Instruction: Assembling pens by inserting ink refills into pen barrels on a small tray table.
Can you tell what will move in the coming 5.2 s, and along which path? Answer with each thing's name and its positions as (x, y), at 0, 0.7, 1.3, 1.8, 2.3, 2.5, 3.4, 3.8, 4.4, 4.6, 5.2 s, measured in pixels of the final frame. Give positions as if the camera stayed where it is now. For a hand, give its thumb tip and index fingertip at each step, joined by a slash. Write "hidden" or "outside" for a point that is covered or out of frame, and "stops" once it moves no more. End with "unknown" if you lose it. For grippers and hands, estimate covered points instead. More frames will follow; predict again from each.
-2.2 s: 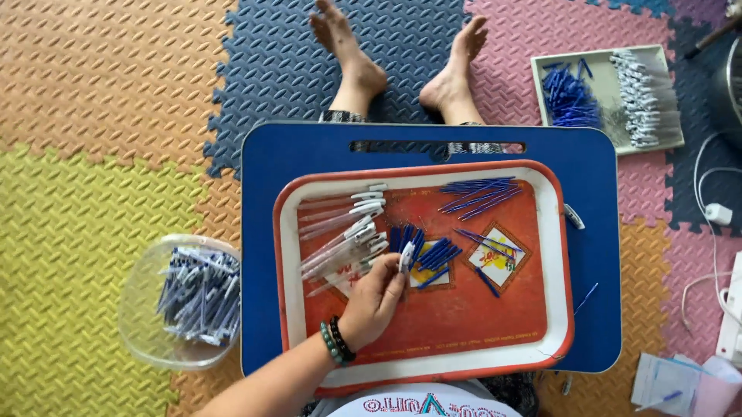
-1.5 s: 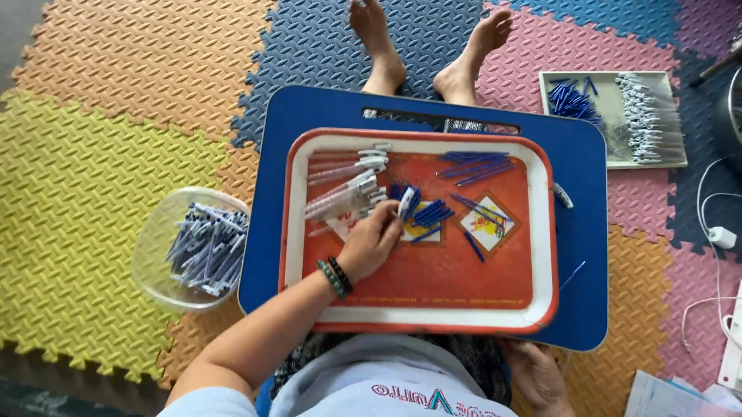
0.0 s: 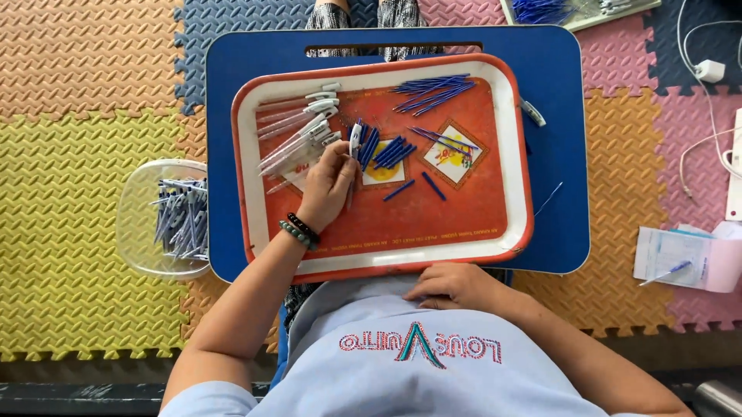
clear pen barrel with white clip: (352, 163) (356, 166) (369, 174) (365, 174) (364, 176) (366, 177) (380, 188) stops
short blue pen plunger: (434, 185) (434, 185) (434, 185) (440, 183) (404, 129) (410, 123) (404, 140) (401, 145) hidden hidden hidden
thin blue ink refill: hidden (441, 147) (423, 138) (416, 136) stops
left hand: (348, 159)/(355, 148) (352, 162)/(358, 150) (365, 165)/(371, 151) (363, 170)/(351, 122) (362, 175)/(354, 124) (365, 180)/(360, 132) (377, 192)/(387, 159) (378, 189)/(388, 164) (373, 185)/(382, 164) stops
right hand: (419, 306)/(409, 298) (464, 190)/(461, 182) (436, 138)/(438, 133) (442, 186)/(445, 180) (401, 137)/(400, 112) (406, 134)/(406, 112) (413, 128)/(413, 118) (406, 136)/(405, 128) (402, 146)/(400, 142) (399, 147)/(399, 146) (400, 148)/(398, 149)

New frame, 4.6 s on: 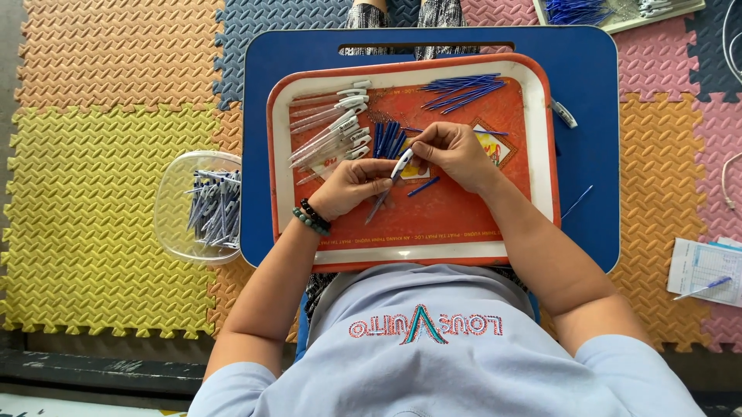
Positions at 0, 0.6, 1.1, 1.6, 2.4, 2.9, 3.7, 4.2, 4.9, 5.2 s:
clear pen barrel with white clip: (390, 185) (391, 184) (391, 185) (390, 186) (390, 188) (392, 188) (390, 186) (390, 186) (387, 179) (245, 147)
left hand: (387, 182)/(397, 162) (387, 182)/(398, 162) (388, 181)/(399, 164) (388, 182)/(400, 164) (389, 184)/(401, 166) (391, 186)/(401, 168) (388, 181)/(400, 164) (388, 184)/(399, 167) (384, 175)/(394, 156) (243, 146)/(240, 124)
right hand: (412, 145)/(412, 144) (414, 146)/(412, 147) (414, 146)/(412, 147) (413, 148)/(406, 145) (408, 140)/(419, 165) (408, 137)/(425, 170) (416, 139)/(412, 147) (412, 141)/(412, 154) (425, 127)/(420, 131) (423, 116)/(425, 116)

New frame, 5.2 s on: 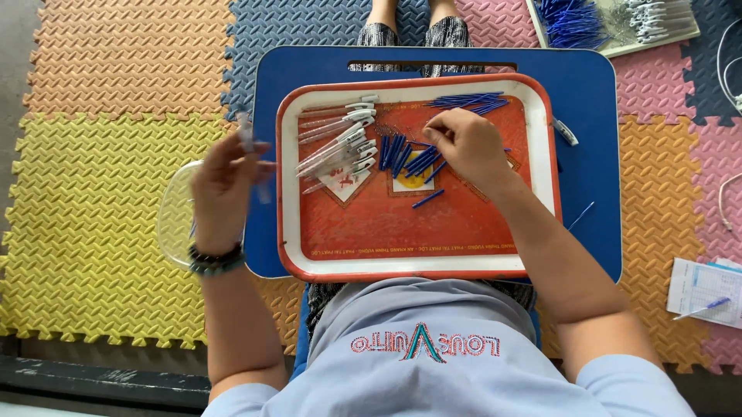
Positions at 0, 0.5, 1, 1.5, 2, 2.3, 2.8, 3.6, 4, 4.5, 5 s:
short blue pen plunger: hidden hidden hidden hidden hidden hidden hidden hidden (435, 169) (433, 147) (436, 149)
left hand: (251, 156)/(248, 134) (287, 162)/(286, 147) (400, 181)/(405, 170) (401, 184)/(408, 172) (397, 179)/(402, 165) (395, 178)/(400, 165) (396, 179)/(402, 166) (399, 187)/(407, 177) (395, 175)/(400, 158) (400, 183)/(406, 169) (400, 187)/(408, 172)
right hand: (428, 130)/(429, 130) (417, 139)/(422, 137) (435, 134)/(442, 126) (427, 143)/(433, 139) (452, 146)/(453, 138) (448, 146)/(449, 135) (449, 133)/(447, 132) (439, 142)/(432, 141) (445, 165)/(449, 153) (445, 145)/(447, 138) (450, 142)/(450, 135)

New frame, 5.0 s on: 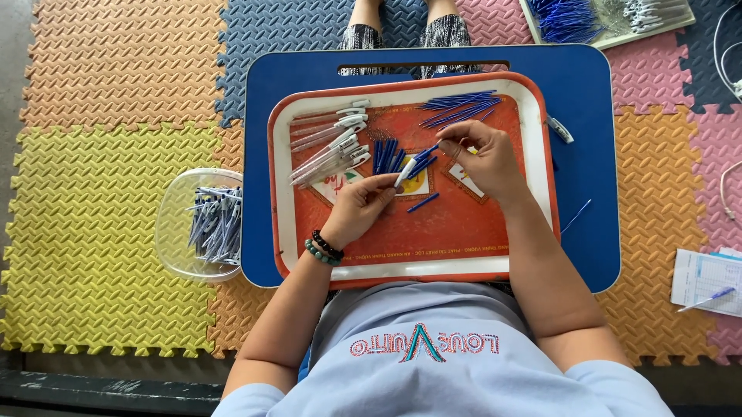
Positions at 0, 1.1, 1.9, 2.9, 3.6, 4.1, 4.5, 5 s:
clear pen barrel with white clip: hidden hidden hidden (328, 147) (399, 178) (399, 183) (387, 172) (389, 179)
thin blue ink refill: (476, 123) (476, 123) (476, 123) (476, 123) (476, 123) (476, 123) (467, 134) (442, 140)
left hand: (391, 192)/(399, 177) (392, 191)/(399, 178) (392, 189)/(398, 177) (329, 159)/(331, 145) (401, 179)/(405, 163) (398, 184)/(405, 169) (380, 172)/(390, 155) (386, 177)/(395, 164)
right hand: (439, 146)/(439, 139) (421, 154)/(422, 153) (420, 154)/(419, 153) (398, 134)/(403, 127) (431, 136)/(438, 129) (420, 154)/(424, 149) (466, 134)/(461, 129) (437, 139)/(441, 137)

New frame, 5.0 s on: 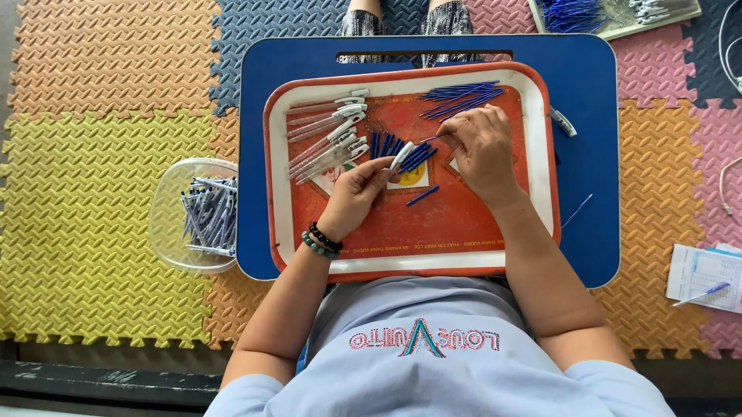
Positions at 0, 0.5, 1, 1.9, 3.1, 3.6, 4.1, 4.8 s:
clear pen barrel with white clip: (386, 174) (392, 184) (377, 164) (390, 181) (392, 181) (214, 150) hidden hidden
short blue pen plunger: (423, 196) (423, 196) (421, 198) (429, 148) hidden hidden hidden hidden
left hand: (383, 172)/(393, 159) (390, 183)/(401, 171) (367, 163)/(376, 147) (387, 179)/(397, 165) (389, 180)/(397, 169) (214, 163)/(210, 147) (287, 153)/(289, 138) (337, 149)/(343, 134)
right hand: (436, 133)/(439, 132) (425, 153)/(430, 149) (424, 199)/(429, 185) (441, 136)/(448, 122) (423, 149)/(423, 146) (417, 152)/(417, 148) (375, 125)/(380, 119) (422, 135)/(411, 125)

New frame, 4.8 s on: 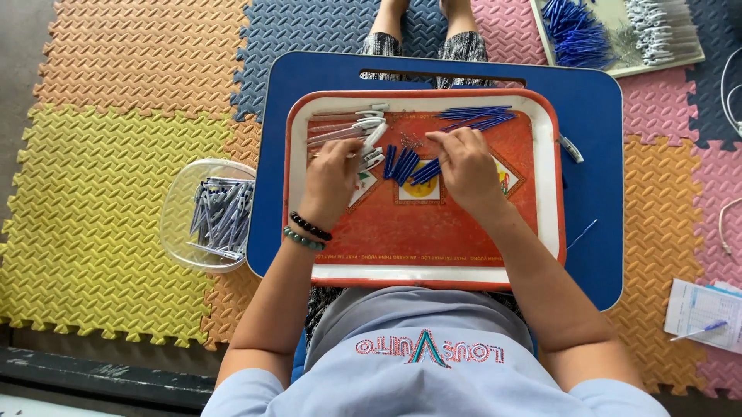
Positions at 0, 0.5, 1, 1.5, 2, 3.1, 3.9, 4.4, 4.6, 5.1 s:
clear pen barrel with white clip: (359, 154) (410, 179) (412, 181) (410, 179) (406, 171) (409, 180) (407, 174) (406, 176) (405, 176) (410, 183)
short blue pen plunger: hidden hidden hidden hidden hidden hidden (440, 157) (448, 137) (444, 141) (454, 147)
thin blue ink refill: hidden hidden hidden hidden (480, 130) (458, 134) hidden hidden hidden hidden
left hand: (356, 157)/(363, 142) (408, 184)/(418, 158) (410, 185)/(422, 163) (408, 184)/(420, 159) (404, 171)/(405, 138) (408, 178)/(412, 150) (407, 175)/(411, 147) (408, 177)/(411, 150) (406, 176)/(411, 153) (409, 184)/(419, 166)
right hand: (440, 148)/(429, 137) (438, 152)/(434, 145) (443, 151)/(440, 148) (456, 138)/(452, 130) (487, 124)/(489, 120) (479, 125)/(474, 129) (450, 158)/(451, 150) (460, 141)/(462, 138) (458, 145)/(461, 141) (469, 134)/(469, 133)

